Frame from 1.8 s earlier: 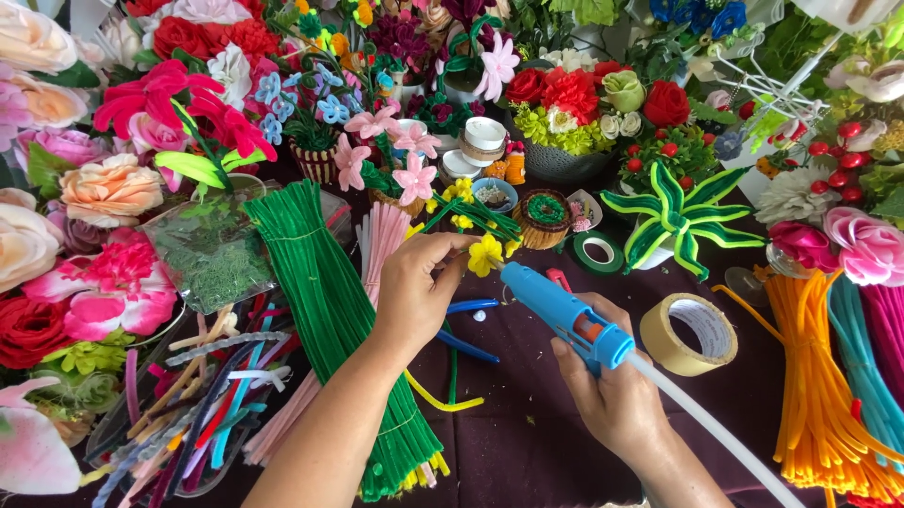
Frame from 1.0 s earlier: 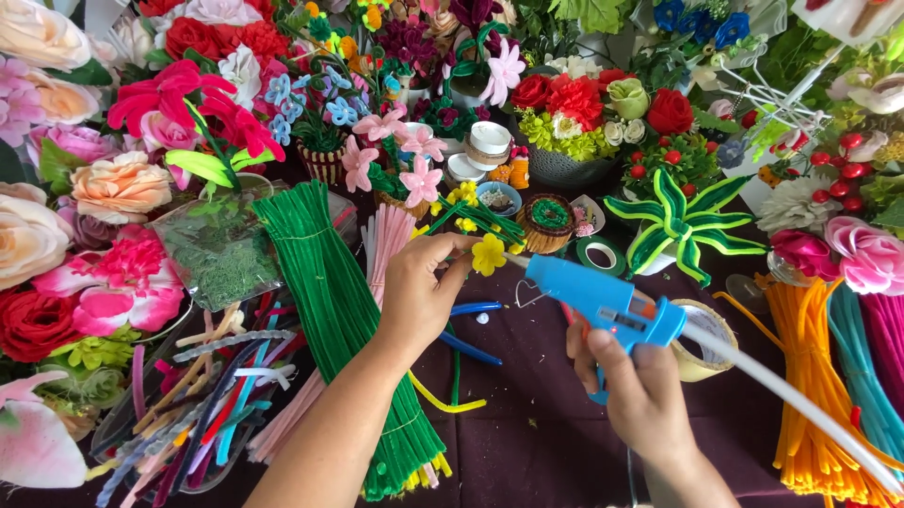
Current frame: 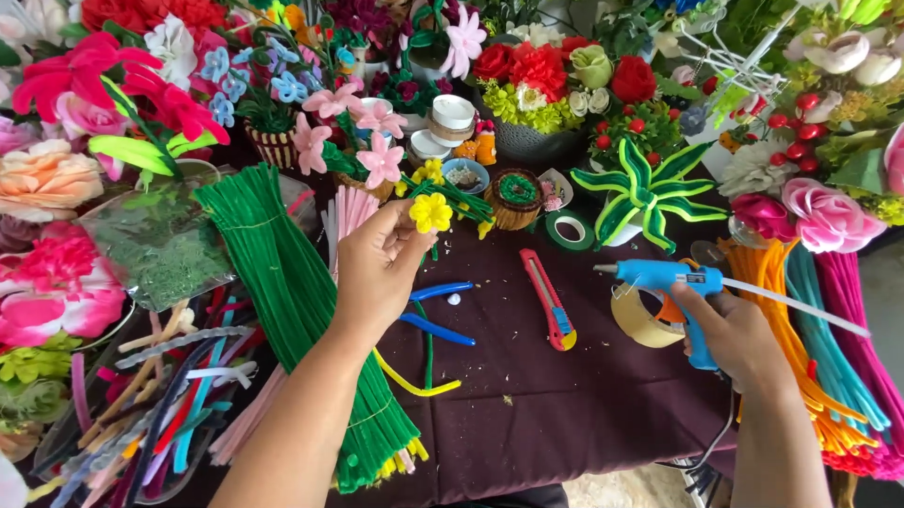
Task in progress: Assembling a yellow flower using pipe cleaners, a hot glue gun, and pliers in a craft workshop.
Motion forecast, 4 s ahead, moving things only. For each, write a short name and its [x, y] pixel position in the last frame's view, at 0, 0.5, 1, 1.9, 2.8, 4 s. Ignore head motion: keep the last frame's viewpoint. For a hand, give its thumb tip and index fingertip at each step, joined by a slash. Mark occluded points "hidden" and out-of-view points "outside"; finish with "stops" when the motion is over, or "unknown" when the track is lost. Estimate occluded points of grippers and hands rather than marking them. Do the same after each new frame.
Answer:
yellow pipe cleaner flower with green stem: [431, 213] [439, 218] [441, 228] [446, 233] [461, 256] [461, 255]
small white bead: [453, 299] [453, 299] hidden hidden [466, 255] hidden
left hand: [435, 235]/[430, 203] [440, 236]/[435, 211] [431, 233]/[439, 217] [433, 238]/[443, 225] [451, 258]/[466, 244] [447, 256]/[465, 246]
right hand: [675, 284]/[683, 330] [665, 283]/[697, 313] [453, 303]/[460, 293] [458, 301]/[456, 300] [471, 253]/[477, 241] [472, 253]/[470, 250]

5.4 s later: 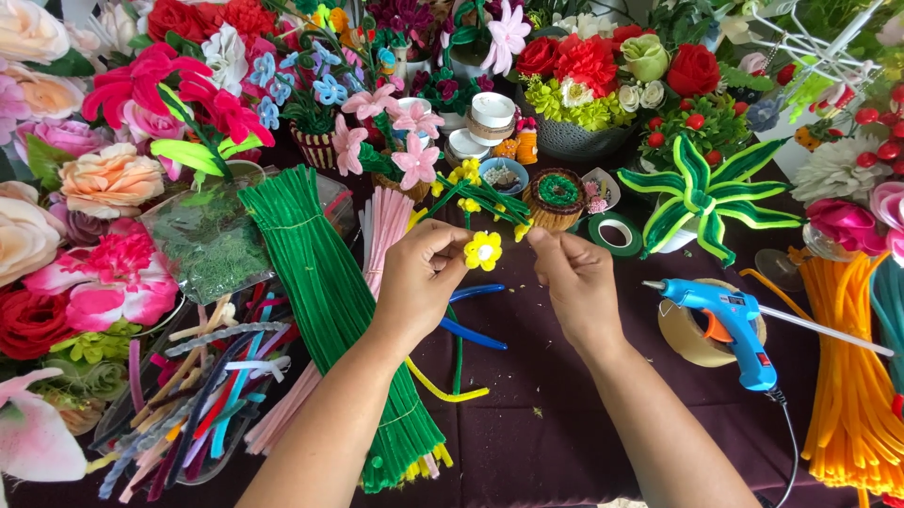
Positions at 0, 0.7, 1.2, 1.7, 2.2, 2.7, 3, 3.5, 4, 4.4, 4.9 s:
left hand: [465, 255]/[478, 241] [482, 262]/[501, 237] [493, 265]/[493, 243] [491, 265]/[489, 248] [486, 260]/[483, 242] [487, 261]/[485, 243] [491, 264]/[489, 246] [488, 252]/[485, 234] [488, 250]/[487, 235] [483, 249]/[486, 230] [499, 259]/[496, 240]
right hand: [534, 233]/[538, 275] [501, 256]/[505, 244] [491, 262]/[498, 250] [491, 265]/[498, 253] [503, 258]/[499, 247] [504, 251]/[500, 251] [507, 254]/[493, 266] [501, 250]/[494, 256] [503, 257]/[491, 266] [500, 254]/[489, 268] [503, 249]/[501, 253]

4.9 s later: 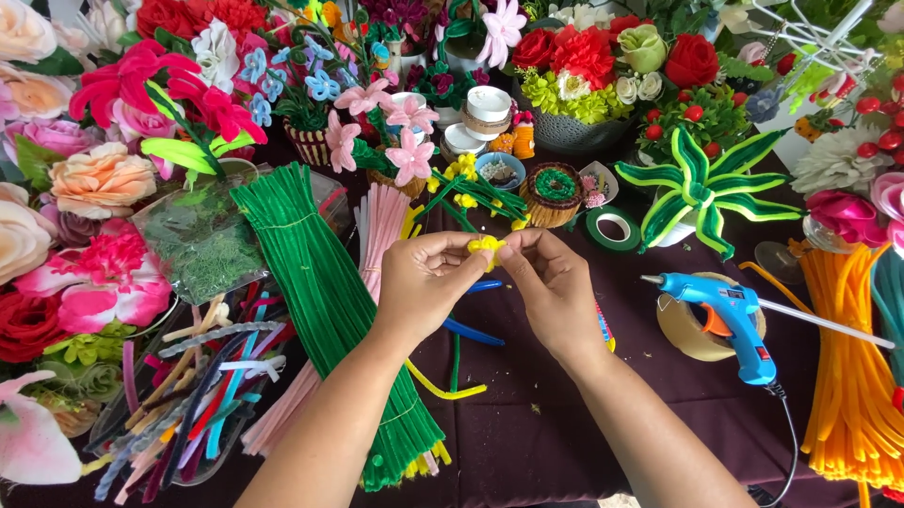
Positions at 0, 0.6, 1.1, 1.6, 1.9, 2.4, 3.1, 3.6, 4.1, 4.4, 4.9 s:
left hand: [494, 257]/[491, 237] [487, 251]/[494, 231] [489, 261]/[495, 238] [491, 256]/[495, 226] [492, 261]/[493, 239] [484, 259]/[492, 241] [477, 250]/[487, 239] [506, 269]/[495, 232] [493, 256]/[481, 234] stops
right hand: [498, 247]/[496, 250] [505, 251]/[501, 252] [501, 245]/[499, 248] [507, 243]/[502, 250] [503, 241]/[501, 240] [516, 242]/[505, 254] [505, 251]/[500, 218] [494, 265]/[482, 256] [514, 246]/[495, 229] [488, 265]/[505, 248] [478, 281]/[519, 213]

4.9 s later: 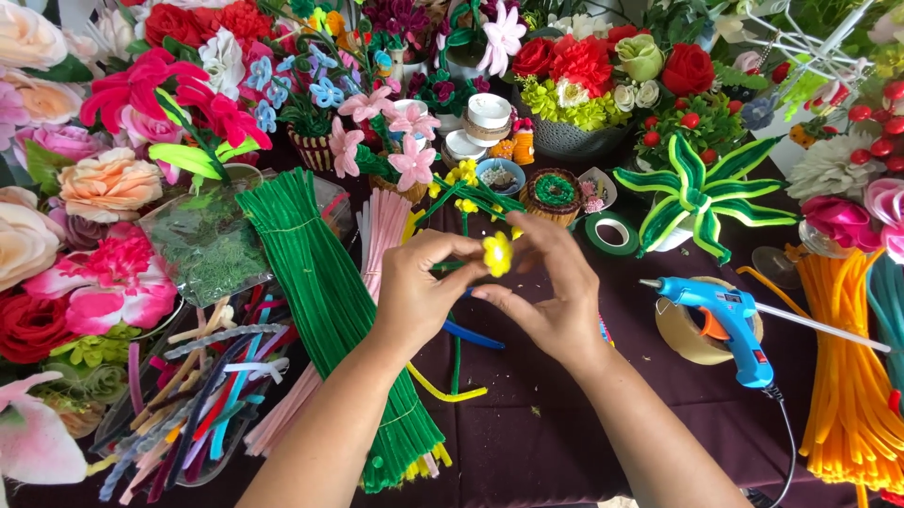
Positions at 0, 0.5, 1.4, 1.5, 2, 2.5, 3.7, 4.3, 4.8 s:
yellow pipe cleaner flower with green stem: [497, 254] [504, 270] [456, 220] [436, 208] [454, 181] [459, 170] stops
small white bead: [499, 254] [483, 241] [455, 219] hidden hidden hidden hidden hidden hidden
yellow pipe cleaner: [422, 381] [422, 381] [422, 381] [422, 381] [422, 381] [422, 381] [542, 132] [427, 165] [364, 162]
left hand: [494, 260]/[486, 243] [496, 277]/[499, 266] [470, 234]/[471, 224] [453, 223]/[457, 209] [444, 216]/[439, 195] [396, 275]/[404, 243] [428, 209]/[475, 214] [448, 175]/[445, 149] [383, 163]/[383, 144]
right hand: [477, 284]/[517, 217] [487, 283]/[494, 250] [476, 263]/[459, 277] [470, 270]/[452, 277] [506, 242]/[491, 254] [470, 243]/[468, 234] [575, 245]/[563, 254] [470, 262]/[460, 270] [458, 266]/[454, 278]

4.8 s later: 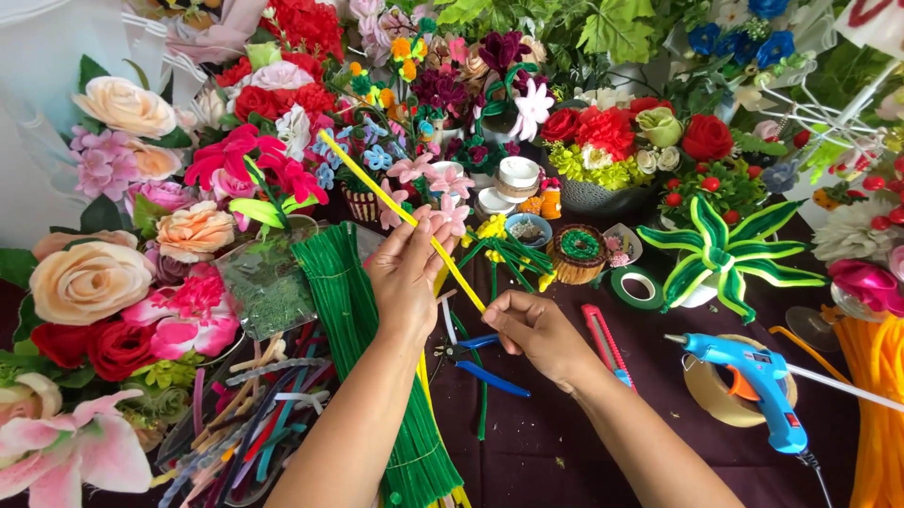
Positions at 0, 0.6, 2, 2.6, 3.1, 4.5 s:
yellow pipe cleaner: [412, 223] [423, 228] [484, 232] [467, 231] [457, 231] [456, 234]
left hand: [427, 222]/[427, 205] [435, 225]/[431, 208] [496, 262]/[506, 245] [490, 251]/[498, 236] [478, 245]/[486, 230] [475, 247]/[481, 230]
right hand: [489, 315]/[485, 326] [494, 338]/[485, 346] [506, 298]/[503, 313] [505, 305]/[507, 320] [513, 297]/[513, 300] [511, 306]/[507, 304]

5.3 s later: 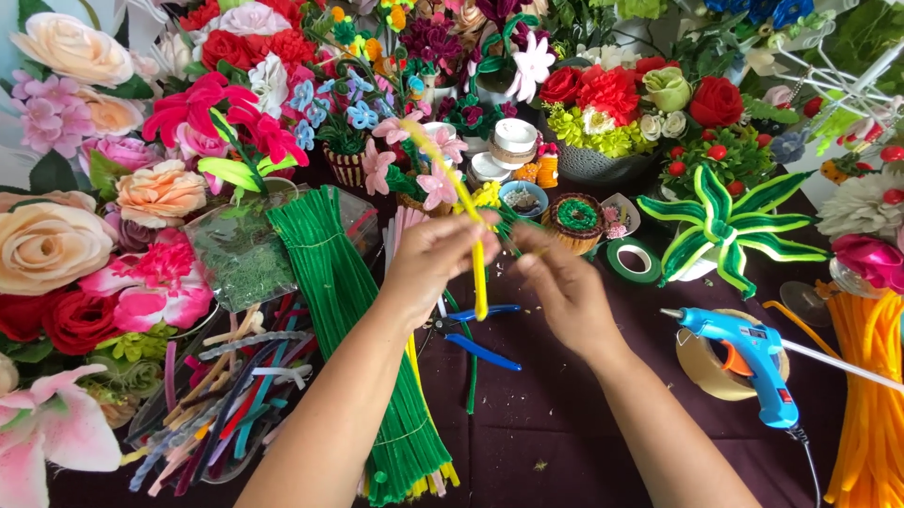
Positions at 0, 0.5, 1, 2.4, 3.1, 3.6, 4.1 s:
yellow pipe cleaner: [468, 209] [494, 270] [496, 279] [501, 276] [476, 238] [475, 253] [499, 308]
left hand: [479, 227]/[492, 215] [504, 257]/[509, 245] [498, 236]/[505, 222] [515, 247]/[517, 224] [471, 215]/[472, 195] [476, 218]/[474, 188] [523, 284]/[525, 222]
right hand: [520, 260]/[513, 234] [531, 258]/[529, 256] [494, 276]/[504, 261] [498, 272]/[509, 238] [494, 272]/[479, 294] [522, 255]/[496, 269] [535, 266]/[514, 252]

